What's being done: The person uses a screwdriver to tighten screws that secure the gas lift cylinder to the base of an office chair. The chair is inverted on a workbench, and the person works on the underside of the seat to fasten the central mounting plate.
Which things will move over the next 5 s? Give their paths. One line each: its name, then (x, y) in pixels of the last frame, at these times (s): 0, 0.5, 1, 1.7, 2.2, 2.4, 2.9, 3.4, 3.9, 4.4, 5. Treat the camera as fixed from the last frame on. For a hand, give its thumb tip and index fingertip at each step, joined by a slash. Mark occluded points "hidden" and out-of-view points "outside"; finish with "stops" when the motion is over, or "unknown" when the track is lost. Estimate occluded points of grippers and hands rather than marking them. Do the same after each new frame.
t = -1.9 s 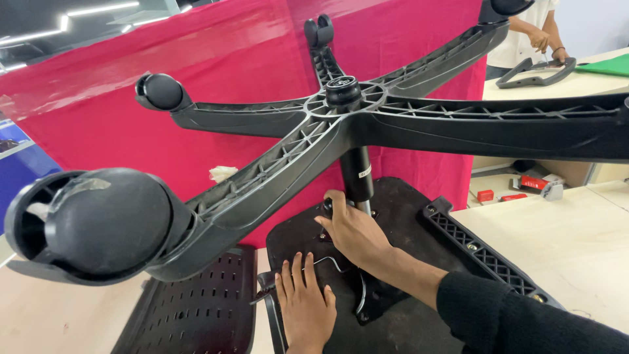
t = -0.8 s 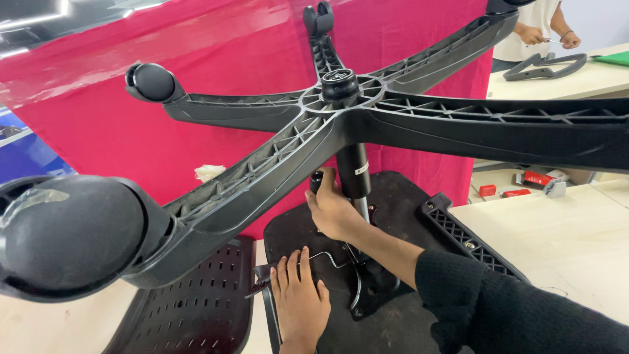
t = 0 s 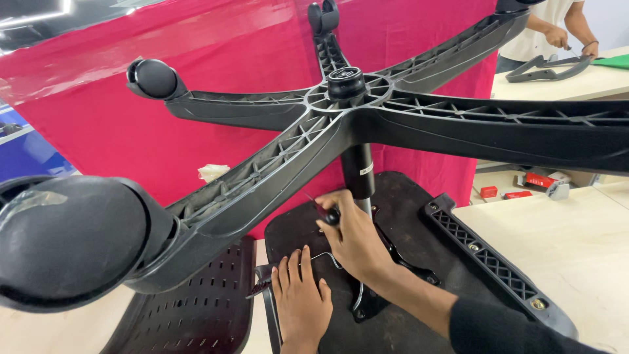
black office chair: (362, 197) (362, 197) (357, 204) (359, 194) (362, 193) (363, 195) (363, 202) (371, 216) (373, 204) (367, 207) (366, 206)
black-handled screwdriver: (328, 212) (388, 283) (399, 290) (423, 289) (441, 286) (446, 287) (454, 308) outside outside outside outside
left hand: (323, 281)/(303, 247) (311, 268)/(305, 252) (296, 304)/(290, 282) (316, 334)/(321, 328) (337, 336)/(344, 333) (344, 343)/(351, 340) (358, 351)/(368, 353) (369, 351)/outside (377, 340)/outside outside (288, 269)/(282, 278)
right hand: (321, 222)/(329, 200) (408, 301)/(432, 293) (410, 308)/(423, 290) (437, 311)/(448, 293) (455, 310)/(468, 295) (460, 312)/(473, 294) (467, 331)/(479, 315) outside outside outside outside

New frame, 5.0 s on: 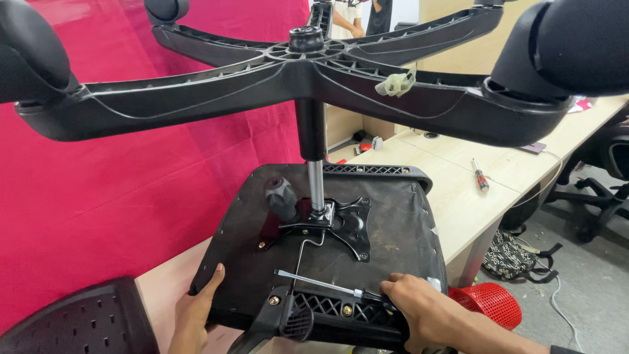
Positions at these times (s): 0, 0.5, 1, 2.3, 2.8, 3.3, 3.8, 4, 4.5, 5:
black office chair: (314, 160) (308, 157) (310, 155) (300, 180) (292, 158) (303, 168) (300, 170) (294, 166) (301, 171) (282, 175)
black-handled screwdriver: (361, 294) (364, 294) (374, 291) (372, 285) (365, 267) (365, 278) (357, 281) (356, 277) (308, 255) (249, 216)
left hand: (223, 267)/(213, 285) (218, 271)/(208, 282) (220, 272)/(210, 285) (224, 303)/(215, 326) (212, 290)/(201, 326) (207, 287)/(191, 324) (205, 281)/(188, 322) (204, 280)/(188, 318) (213, 279)/(195, 313) (216, 279)/(218, 259)
right hand: (409, 345)/(389, 295) (402, 331)/(387, 293) (414, 322)/(395, 290) (410, 309)/(393, 282) (410, 303)/(386, 277) (405, 324)/(387, 291) (405, 331)/(390, 295) (393, 330)/(367, 266) (317, 262)/(319, 249) (245, 211)/(250, 192)

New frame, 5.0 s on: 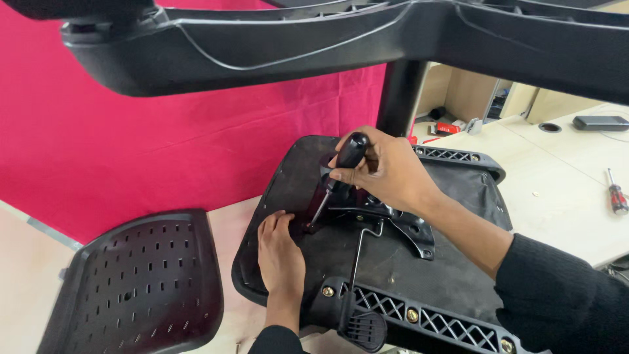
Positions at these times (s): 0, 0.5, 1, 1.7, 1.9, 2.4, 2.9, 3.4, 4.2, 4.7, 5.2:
black-handled screwdriver: (335, 181) (332, 178) (333, 176) (339, 173) (338, 175) (326, 174) (324, 175) (315, 177) (319, 171) stops
left hand: (282, 237)/(287, 218) (309, 231)/(308, 227) (315, 233)/(312, 227) (317, 235)/(311, 230) (316, 237)/(312, 229) (316, 237)/(311, 228) (316, 235)/(311, 229) (316, 234)/(304, 208) (318, 230)/(308, 225) (320, 231)/(312, 220) (322, 230)/(309, 225)
right hand: (333, 175)/(340, 155) (326, 166)/(346, 145) (326, 164)/(346, 143) (332, 161)/(356, 148) (331, 162)/(354, 146) (314, 158)/(335, 143) (312, 157)/(338, 144) (305, 167)/(304, 150) (313, 155)/(313, 99) (318, 148)/(317, 104) (308, 145)/(307, 109)

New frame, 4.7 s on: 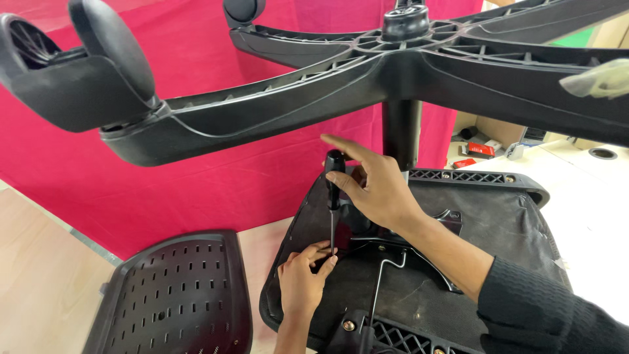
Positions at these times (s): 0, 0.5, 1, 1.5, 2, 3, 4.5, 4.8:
black-handled screwdriver: (333, 203) (332, 206) (337, 205) (331, 206) (323, 208) (334, 207) (311, 214) (309, 212)
right hand: (327, 180)/(324, 138) (317, 177)/(314, 143) (323, 177)/(325, 158) (316, 185)/(317, 150) (309, 182)/(306, 152) (319, 172)/(318, 150) (283, 196)/(289, 166) (294, 188)/(281, 160)

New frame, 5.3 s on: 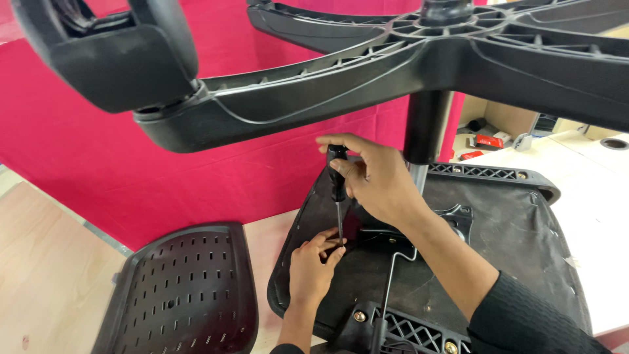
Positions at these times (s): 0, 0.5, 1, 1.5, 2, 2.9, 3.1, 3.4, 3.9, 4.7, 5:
black-handled screwdriver: (338, 196) (331, 198) (335, 202) (337, 200) (341, 199) (341, 200) (341, 199) (344, 203) (338, 201) (389, 245) (387, 239)
left hand: (344, 249)/(338, 231) (346, 248)/(336, 237) (347, 247)/(336, 239) (348, 247)/(336, 238) (351, 248)/(340, 240) (350, 249)/(338, 239) (349, 253)/(342, 239) (350, 247)/(340, 241) (353, 245)/(338, 244) (350, 250)/(343, 240) (347, 250)/(341, 246)
right hand: (332, 169)/(322, 144) (319, 168)/(310, 142) (327, 178)/(318, 150) (327, 180)/(318, 150) (330, 173)/(325, 145) (331, 174)/(321, 141) (328, 166)/(325, 143) (320, 167)/(330, 149) (310, 176)/(322, 149) (398, 265)/(416, 247) (393, 256)/(400, 240)

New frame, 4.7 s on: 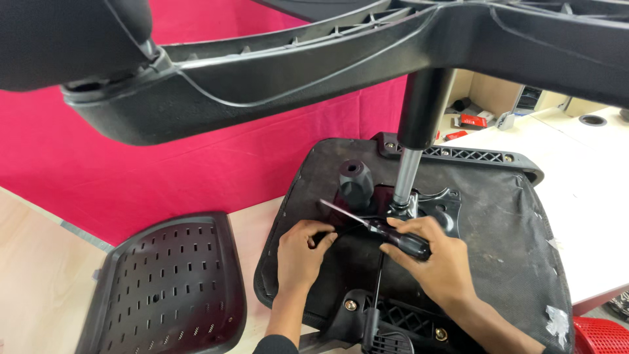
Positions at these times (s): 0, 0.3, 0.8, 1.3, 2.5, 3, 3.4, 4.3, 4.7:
black-handled screwdriver: (377, 229) (375, 224) (351, 211) (350, 212) (348, 211) (348, 208) stops
left hand: (337, 235)/(331, 225) (335, 235)/(328, 231) (333, 230)/(329, 225) (334, 226)/(324, 227) (338, 221)/(328, 228) (333, 234)/(331, 226) (336, 225)/(326, 221) (332, 232)/(328, 225) (335, 223)/(328, 222)
right hand: (386, 249)/(404, 231) (381, 240)/(388, 224) (364, 229)/(353, 219) (360, 230)/(352, 230) stops

